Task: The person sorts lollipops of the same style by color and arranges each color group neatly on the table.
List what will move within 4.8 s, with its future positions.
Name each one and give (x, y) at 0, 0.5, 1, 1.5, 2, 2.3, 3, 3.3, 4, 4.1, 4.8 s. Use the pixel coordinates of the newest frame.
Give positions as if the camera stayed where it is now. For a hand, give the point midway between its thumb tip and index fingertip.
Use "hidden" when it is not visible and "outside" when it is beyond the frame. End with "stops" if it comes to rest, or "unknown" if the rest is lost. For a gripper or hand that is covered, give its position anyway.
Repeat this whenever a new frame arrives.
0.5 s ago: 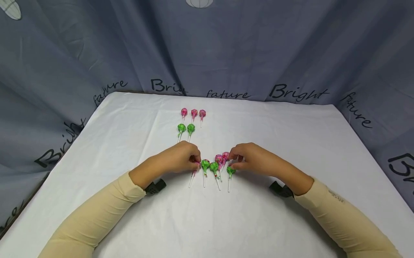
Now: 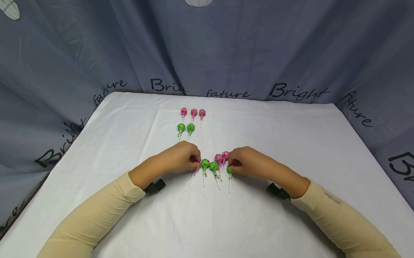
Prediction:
pink lollipop: (195, 168) (196, 166) (199, 147) (206, 127) (211, 110) (212, 108) (211, 115) stops
left hand: (204, 166) (202, 165) (206, 147) (214, 126) (219, 109) (220, 107) (219, 113) (219, 112) (218, 109) (216, 113) (211, 162)

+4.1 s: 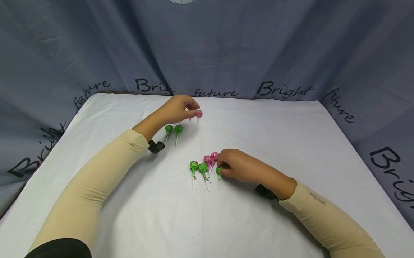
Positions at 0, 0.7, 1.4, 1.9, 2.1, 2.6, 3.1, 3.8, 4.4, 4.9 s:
green lollipop: (219, 173) (218, 173) (218, 173) (218, 163) (215, 155) (204, 134) (190, 128) (186, 132) stops
left hand: (204, 113) (200, 164) (199, 168) stops
right hand: (225, 172) (224, 172) (224, 171) (224, 161) (222, 154) (209, 133) (196, 126) (193, 128) (193, 128) (197, 125)

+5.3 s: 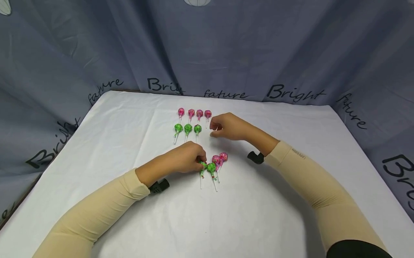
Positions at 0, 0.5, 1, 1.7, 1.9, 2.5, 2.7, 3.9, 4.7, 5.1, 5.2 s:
green lollipop: (203, 168) (203, 168) (203, 168) (203, 167) (203, 168) (202, 164) (205, 154) (206, 130) stops
left hand: (208, 167) (208, 167) (208, 167) (209, 167) (209, 167) (209, 163) (211, 153) (214, 129) stops
right hand: (216, 134) (225, 157) (228, 162) (231, 163) stops

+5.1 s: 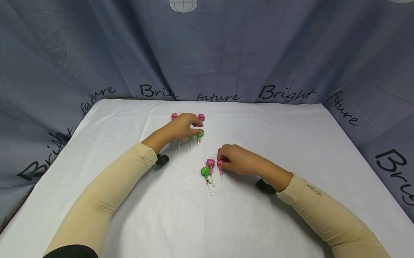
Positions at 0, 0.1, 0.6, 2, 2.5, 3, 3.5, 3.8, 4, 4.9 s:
pink lollipop: (220, 166) (220, 166) (219, 166) (220, 146) (214, 126) (209, 119) stops
left hand: (207, 131) (207, 133) (207, 157) (209, 173) stops
right hand: (225, 166) (225, 166) (224, 166) (225, 145) (218, 125) (214, 117) stops

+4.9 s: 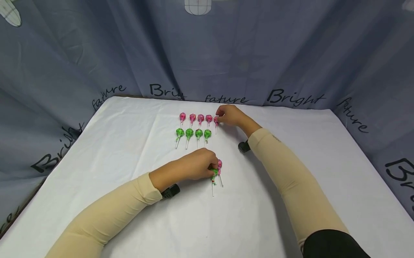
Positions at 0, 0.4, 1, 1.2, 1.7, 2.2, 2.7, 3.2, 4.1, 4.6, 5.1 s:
green lollipop: (214, 174) (214, 174) (214, 174) (214, 174) (213, 173) (213, 173) (214, 173) (215, 173) (215, 134) stops
pink lollipop: (219, 166) (219, 166) (219, 166) (219, 166) (218, 165) (222, 169) (223, 173) stops
left hand: (217, 174) (218, 174) (218, 174) (217, 173) (217, 174) (217, 174) (217, 173) (219, 173) (220, 135) (224, 132) (224, 134)
right hand: (221, 118) (222, 117) (223, 135) (223, 146) (222, 162) (227, 168) (228, 173) stops

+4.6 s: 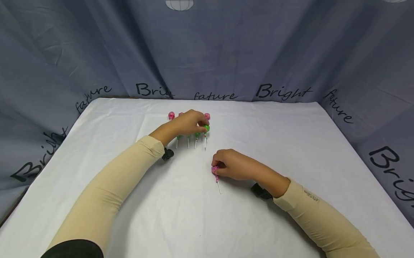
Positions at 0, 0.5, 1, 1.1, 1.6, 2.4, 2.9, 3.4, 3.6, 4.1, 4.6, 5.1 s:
pink lollipop: (215, 171) (215, 172) (215, 172) (215, 172) (215, 172) (215, 172) (215, 172) (215, 170) (218, 163) (220, 140) (219, 125) (215, 118)
left hand: (213, 129) (214, 132) (214, 134) (214, 134) (213, 134) (213, 133) (210, 130) (189, 140) (181, 144) (166, 140) (156, 136) (155, 135)
right hand: (219, 172) (220, 173) (220, 172) (220, 172) (220, 172) (220, 172) (219, 172) (220, 170) (223, 163) (226, 139) (223, 123) (219, 117)

